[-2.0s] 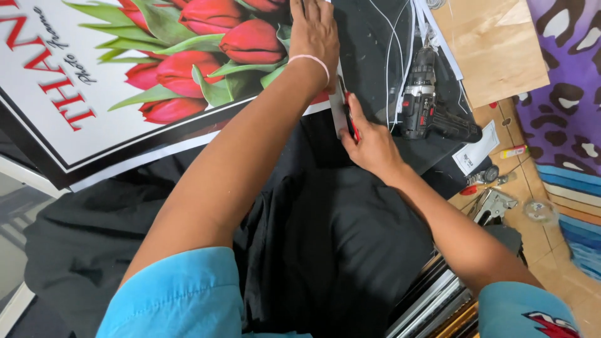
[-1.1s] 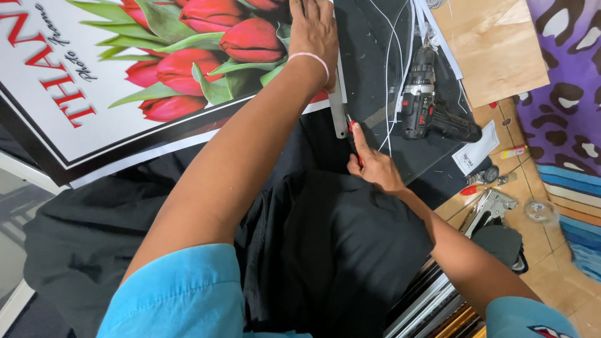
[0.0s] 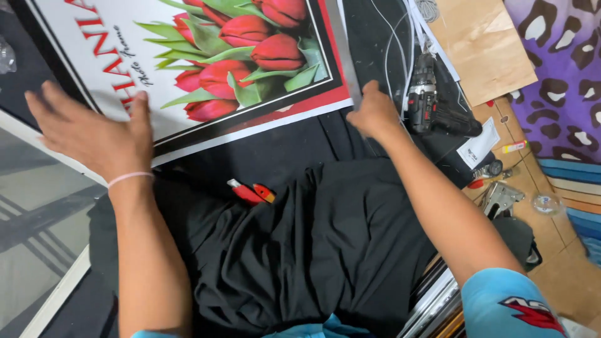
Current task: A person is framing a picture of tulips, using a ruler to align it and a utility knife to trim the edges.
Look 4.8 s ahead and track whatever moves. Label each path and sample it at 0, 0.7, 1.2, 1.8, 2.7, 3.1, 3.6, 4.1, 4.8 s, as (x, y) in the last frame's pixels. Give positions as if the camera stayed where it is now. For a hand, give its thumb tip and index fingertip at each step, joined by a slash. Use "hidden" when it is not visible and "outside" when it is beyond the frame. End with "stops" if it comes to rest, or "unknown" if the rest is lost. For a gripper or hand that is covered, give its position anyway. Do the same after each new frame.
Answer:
red tulip print with black border: (183, 28) (185, 27) (192, 30) (188, 30) (188, 27) (198, 32) stops
steel ruler: (344, 52) (362, 20) stops
left hand: (149, 92)/(53, 85) (88, 83)/(85, 106) (90, 83)/(77, 108) (84, 81)/(75, 104) (81, 77)/(75, 76) (91, 79)/(78, 87) (95, 76)/(81, 98) (96, 78)/(78, 103) (98, 79)/(83, 101)
right hand: (354, 113)/(367, 97) (339, 55)/(363, 50) (344, 57)/(358, 38) (326, 70)/(333, 73) (331, 69)/(336, 70) (338, 77)/(348, 75) stops

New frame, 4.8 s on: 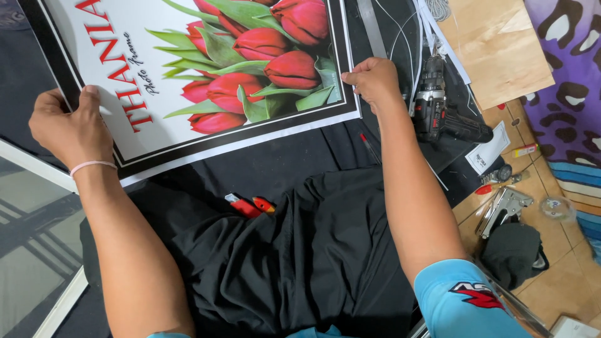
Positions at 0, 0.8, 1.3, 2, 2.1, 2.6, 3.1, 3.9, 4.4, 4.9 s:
red tulip print with black border: (195, 36) (200, 32) (202, 31) (197, 33) (192, 33) (186, 28) stops
steel ruler: (372, 26) (372, 26) (372, 26) (372, 26) (372, 26) (372, 26) (379, 35) (344, 54) (343, 51) (349, 54)
white paper offcut strip: (354, 49) (354, 49) (354, 49) (354, 49) (354, 49) (354, 49) (354, 49) (363, 35) (407, 14) (413, 24)
left hand: (87, 87)/(71, 112) (79, 89)/(83, 102) (84, 85)/(73, 113) (75, 85)/(74, 82) (76, 83)/(68, 80) (195, 70)/(136, 45) (348, 99)/(347, 43) (353, 82)/(341, 24) (352, 86)/(336, 30) (355, 75)/(341, 5)
right hand: (342, 76)/(354, 78) (342, 74)/(353, 73) (342, 74)/(353, 74) (343, 75)/(355, 75) (341, 76)/(355, 75) (362, 55)/(374, 56) (389, 91)/(397, 80) (363, 78)/(361, 57) (369, 62)/(383, 30) (366, 127)/(370, 107)

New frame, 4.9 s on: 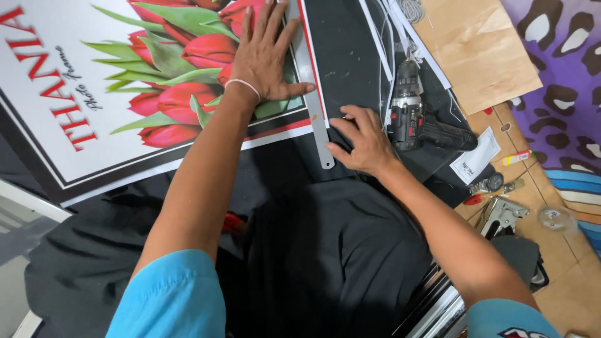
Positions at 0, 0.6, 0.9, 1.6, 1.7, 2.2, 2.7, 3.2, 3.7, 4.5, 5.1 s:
steel ruler: (305, 66) (305, 64) (307, 60) (311, 58) (311, 58) (310, 51) stops
left hand: (316, 87)/(298, 15) (317, 85)/(298, 8) (321, 75)/outside (320, 66)/outside (320, 67)/outside (320, 61)/outside stops
right hand: (330, 141)/(334, 120) (331, 120)/(332, 124) (335, 115)/(340, 109) (331, 133)/(334, 112) (333, 131)/(336, 113) (329, 134)/(337, 114) (329, 136)/(337, 116) (329, 136)/(336, 117) (327, 137)/(339, 121) (330, 137)/(341, 124) (329, 137)/(338, 119)

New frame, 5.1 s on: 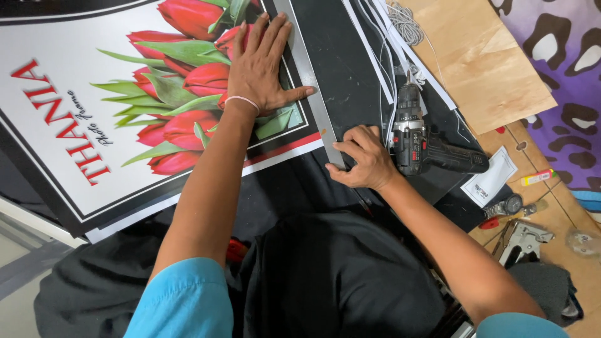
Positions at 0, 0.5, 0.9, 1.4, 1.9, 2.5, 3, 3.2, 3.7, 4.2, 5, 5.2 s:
red and black utility knife: hidden hidden hidden hidden hidden hidden (398, 198) (390, 194) (395, 104) outside outside outside
left hand: (316, 89)/(290, 21) (316, 90)/(290, 20) (317, 91)/(290, 21) (316, 91)/(290, 22) (318, 101)/(290, 22) (316, 105)/(287, 9) (316, 105)/(286, 25) (315, 106)/(290, 28) (314, 107)/(290, 10) (313, 106)/(295, 14) (315, 109)/(297, 10) (316, 111)/(297, 11)
right hand: (329, 163)/(336, 146) (329, 163)/(336, 146) (329, 162)/(336, 147) (329, 162)/(336, 147) (330, 162)/(336, 149) (325, 162)/(336, 149) (413, 149)/(407, 157) (387, 199)/(399, 188) (389, 120)/(389, 100) outside (292, 7)/outside (293, 10)/outside

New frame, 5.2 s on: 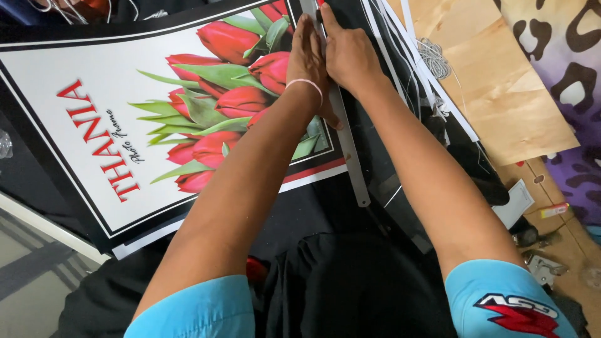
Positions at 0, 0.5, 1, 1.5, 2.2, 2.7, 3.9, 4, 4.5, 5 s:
red tulip print with black border: (177, 101) (177, 101) (177, 101) (177, 101) (177, 101) (177, 101) (177, 101) (173, 95) (184, 90) (179, 93)
steel ruler: (336, 101) (339, 104) (339, 106) (340, 107) (341, 109) (341, 110) (334, 98) (334, 98) (338, 100) (357, 82)
red and black utility knife: (321, 14) (336, 51) (347, 98) (361, 150) (373, 183) (376, 193) hidden hidden hidden hidden
thin white paper sliver: hidden hidden hidden hidden hidden (348, 131) (367, 79) (367, 65) (374, 62) (374, 62)
left hand: (341, 133)/(329, 38) (341, 128)/(334, 43) (339, 127)/(318, 55) (342, 127)/(319, 71) (341, 128)/(315, 97) (341, 129)/(314, 96) (104, 152)/(8, 160) (102, 148)/(26, 159) (88, 146)/(75, 168) (83, 148)/(68, 170)
right hand: (328, 38)/(326, 4) (341, 76)/(340, 41) (356, 122)/(352, 90) (371, 175)/(362, 147) (383, 218)/(377, 187) (386, 223)/(379, 201) (392, 135)/(394, 133) (387, 135)/(395, 128) (347, 153)/(365, 146) (379, 107)/(383, 104)

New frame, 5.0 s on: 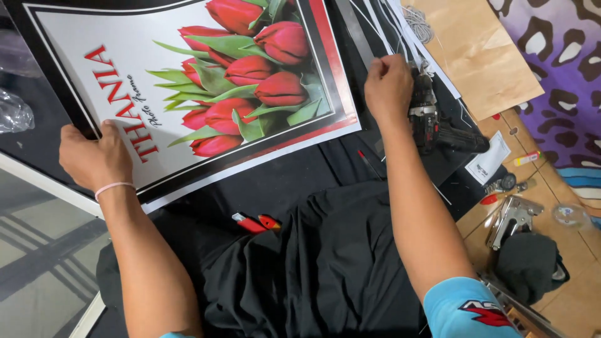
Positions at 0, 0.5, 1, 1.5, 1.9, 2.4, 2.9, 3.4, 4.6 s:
red tulip print with black border: (188, 68) (192, 67) (197, 67) (199, 68) (200, 68) (201, 70) stops
left hand: (103, 122)/(91, 143) (111, 119)/(93, 139) (116, 119)/(83, 148) (117, 119)/(85, 148) (118, 120)/(104, 136) (125, 126)/(106, 144) (125, 124)/(110, 139) (125, 124)/(106, 142) (120, 129)/(83, 150)
right hand: (375, 68)/(378, 67) (328, 96)/(342, 90) (334, 93)/(337, 91) (336, 94)/(339, 89) (336, 95)/(339, 89) (336, 95)/(341, 87) (337, 96)/(343, 87) (339, 94)/(346, 86) (340, 93)/(349, 86)

